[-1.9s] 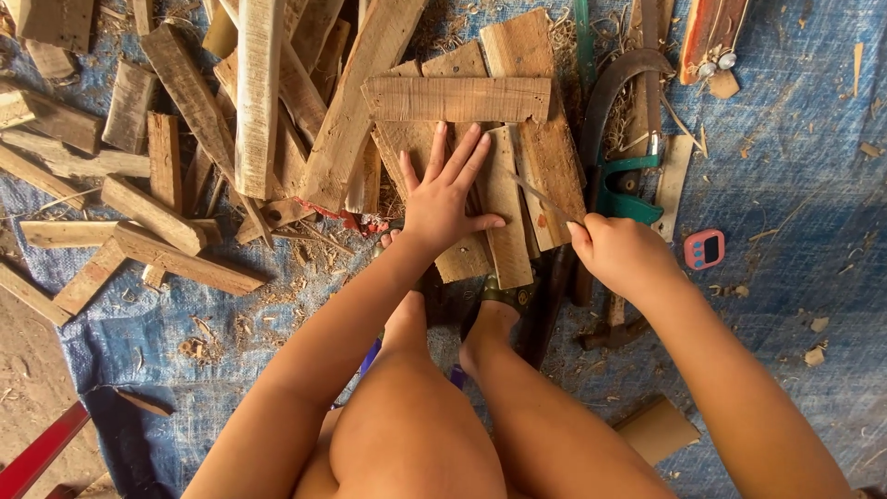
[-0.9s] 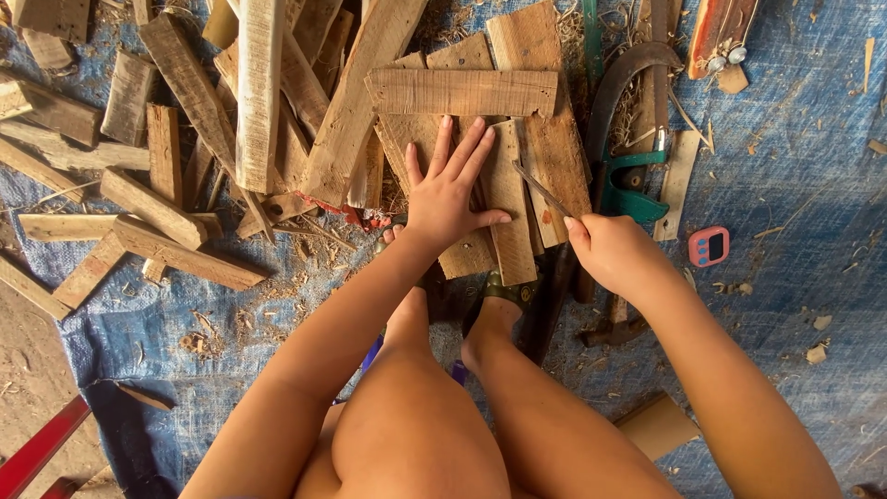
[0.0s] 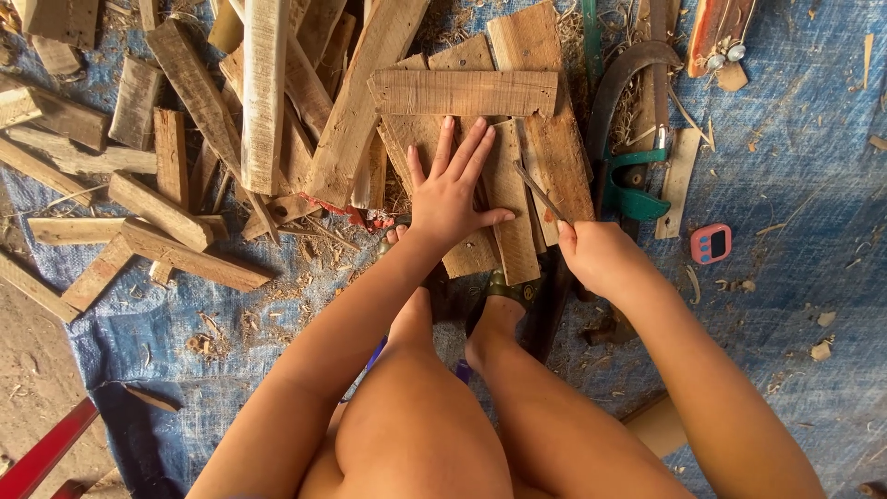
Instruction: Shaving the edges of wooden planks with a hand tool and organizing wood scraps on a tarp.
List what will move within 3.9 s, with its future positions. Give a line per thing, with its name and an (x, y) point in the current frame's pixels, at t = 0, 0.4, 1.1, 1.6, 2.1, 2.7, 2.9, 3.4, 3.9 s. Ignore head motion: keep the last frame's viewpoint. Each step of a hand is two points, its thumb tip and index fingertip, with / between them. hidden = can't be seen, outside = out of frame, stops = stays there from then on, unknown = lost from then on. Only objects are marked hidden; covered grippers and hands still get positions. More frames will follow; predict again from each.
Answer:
narrow wooden plank: (510, 202) (510, 202) (511, 198) (514, 190) (517, 188) (523, 191) (525, 189) stops
large knife with wooden handle: (556, 213) (555, 223) (541, 238) (542, 238) (542, 232) (546, 232) (543, 231) (538, 238) (527, 245)
right hand: (563, 224)/(579, 260) (561, 234)/(571, 272) (545, 250)/(542, 295) (550, 249)/(543, 292) (546, 241)/(542, 287) (549, 244)/(550, 288) (545, 244)/(545, 288) (542, 250)/(536, 299) (535, 258)/(527, 300)

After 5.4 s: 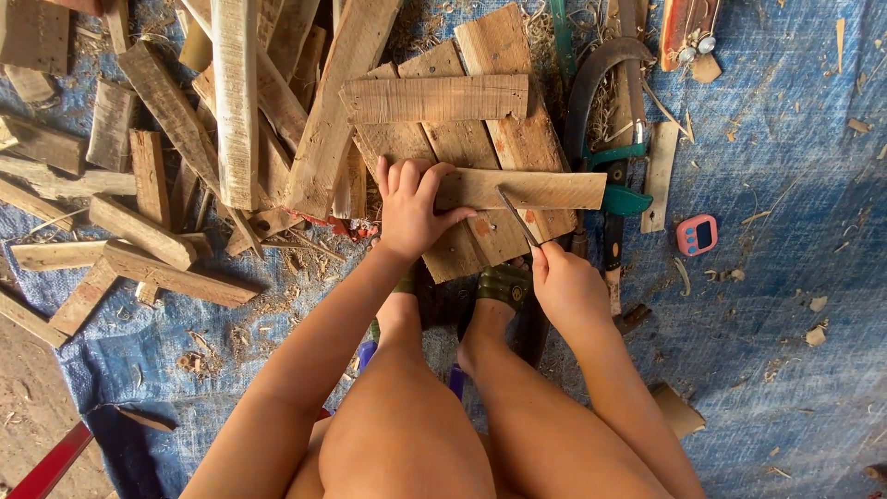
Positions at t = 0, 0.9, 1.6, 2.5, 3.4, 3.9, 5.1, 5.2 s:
narrow wooden plank: (520, 190) (529, 179) (529, 165) (532, 152) (525, 158) (530, 177) (525, 211) (524, 209)
large knife with wooden handle: (531, 240) (529, 248) (529, 239) (527, 239) (546, 224) (537, 235) stops
left hand: (473, 217)/(450, 166) (484, 218)/(454, 177) (492, 217)/(451, 190) (496, 201)/(473, 143) (488, 221)/(460, 156) (472, 217)/(469, 170) (460, 219)/(473, 173) (459, 218)/(471, 171)
right hand: (534, 252)/(544, 266) (536, 260)/(537, 290) (534, 252)/(538, 276) (531, 250)/(537, 275) (552, 233)/(545, 267) (541, 249)/(552, 275) (543, 253)/(562, 267) (544, 253)/(562, 266)

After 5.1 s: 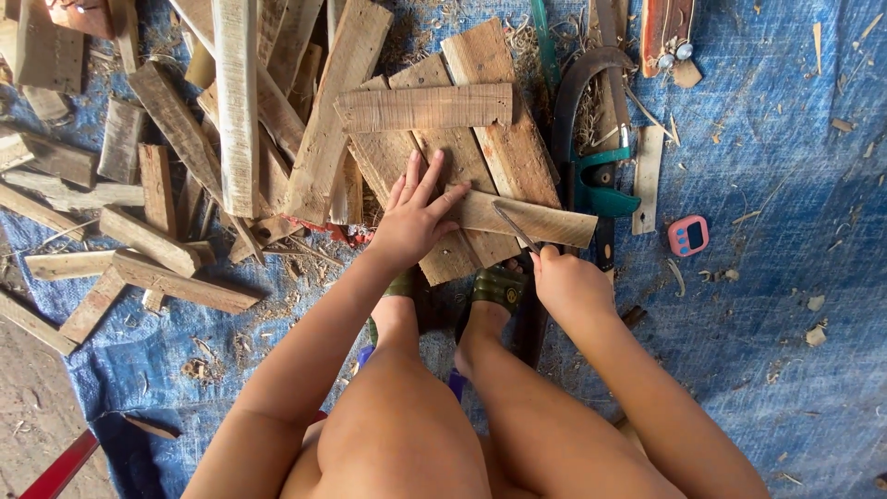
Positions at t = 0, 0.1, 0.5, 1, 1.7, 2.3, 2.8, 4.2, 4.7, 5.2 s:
narrow wooden plank: (518, 219) (518, 217) (516, 213) (516, 214) (517, 215) (517, 212) (521, 188) (520, 190) stops
large knife with wooden handle: (531, 245) (530, 243) (533, 251) (531, 245) (530, 241) (519, 229) (517, 242) (502, 239) (509, 250) (510, 239)
right hand: (537, 259)/(556, 273) (538, 258)/(557, 271) (539, 263)/(556, 280) (537, 257)/(556, 283) (539, 254)/(558, 271) (525, 243)/(548, 261) (518, 255)/(521, 287) (500, 250)/(509, 287) (511, 261)/(528, 292) (509, 249)/(527, 281)

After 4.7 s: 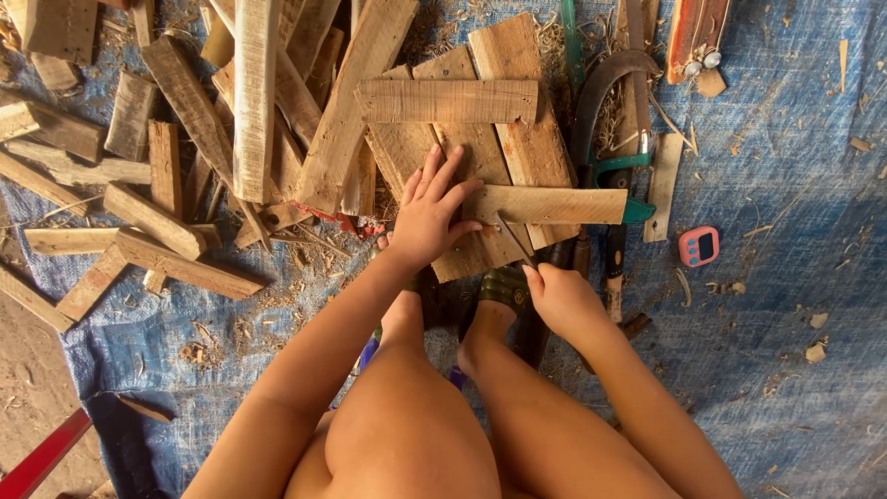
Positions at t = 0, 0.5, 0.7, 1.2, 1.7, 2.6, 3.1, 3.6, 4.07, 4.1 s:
narrow wooden plank: (542, 205) (543, 204) (543, 204) (541, 204) (543, 209) (526, 195) stops
large knife with wooden handle: (527, 258) (529, 246) (528, 246) (528, 246) (526, 249) (522, 224) (510, 223) (516, 228) (531, 227) (531, 227)
left hand: (481, 229)/(478, 182) (480, 229)/(479, 181) (481, 230)/(479, 182) (480, 227)/(477, 181) (480, 221)/(479, 176) (456, 184)/(473, 137) stops
right hand: (529, 269)/(544, 301) (528, 257)/(543, 290) (527, 257)/(541, 291) (528, 254)/(545, 282) (528, 257)/(542, 286) (526, 233)/(543, 268) (515, 229)/(524, 260) (516, 239)/(540, 258) (543, 235)/(562, 246) (546, 233)/(563, 244)

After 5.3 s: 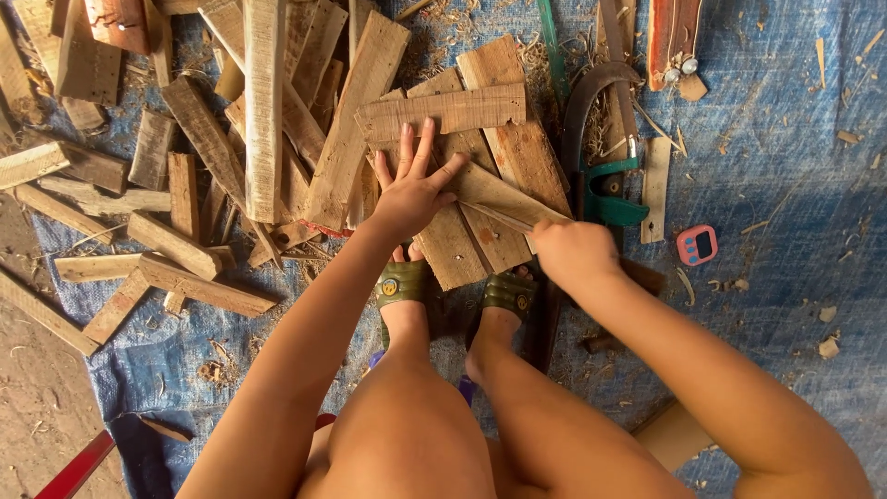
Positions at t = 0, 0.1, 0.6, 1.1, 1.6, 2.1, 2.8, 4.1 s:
large knife with wooden handle: (529, 227) (510, 224) (544, 238) (539, 233) (534, 223) (521, 226) (520, 222) (548, 194)
right hand: (547, 230)/(558, 242) (530, 228)/(540, 238) (554, 242)/(572, 252) (560, 233)/(570, 246) (538, 228)/(558, 254) (523, 235)/(545, 258) (523, 231)/(543, 255) (572, 195)/(577, 209)

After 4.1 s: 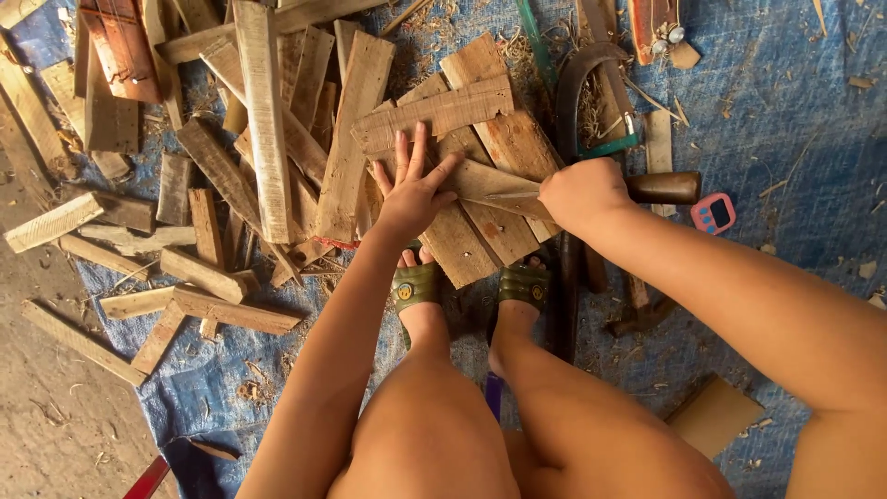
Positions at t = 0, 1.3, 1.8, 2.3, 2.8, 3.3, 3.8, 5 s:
large knife with wooden handle: (543, 191) (639, 240) (634, 235) (634, 235) hidden hidden hidden hidden
chisel with dark wooden handle: (590, 258) (590, 258) (586, 244) (587, 245) (598, 248) (569, 268) (574, 247) (565, 218)
left hand: (453, 196)/(458, 152) (448, 196)/(439, 140) (449, 195)/(442, 142) (457, 200)/(450, 145) (460, 202)/(457, 156) (474, 219)/(461, 173) (468, 214)/(474, 168) (463, 212)/(470, 165)
right hand: (567, 190)/(573, 203) (626, 242)/(642, 246) (585, 252)/(595, 246) (582, 263)/(599, 249) (620, 270)/(586, 254) (574, 291)/(580, 260) (578, 260)/(591, 241) (568, 227)/(587, 215)

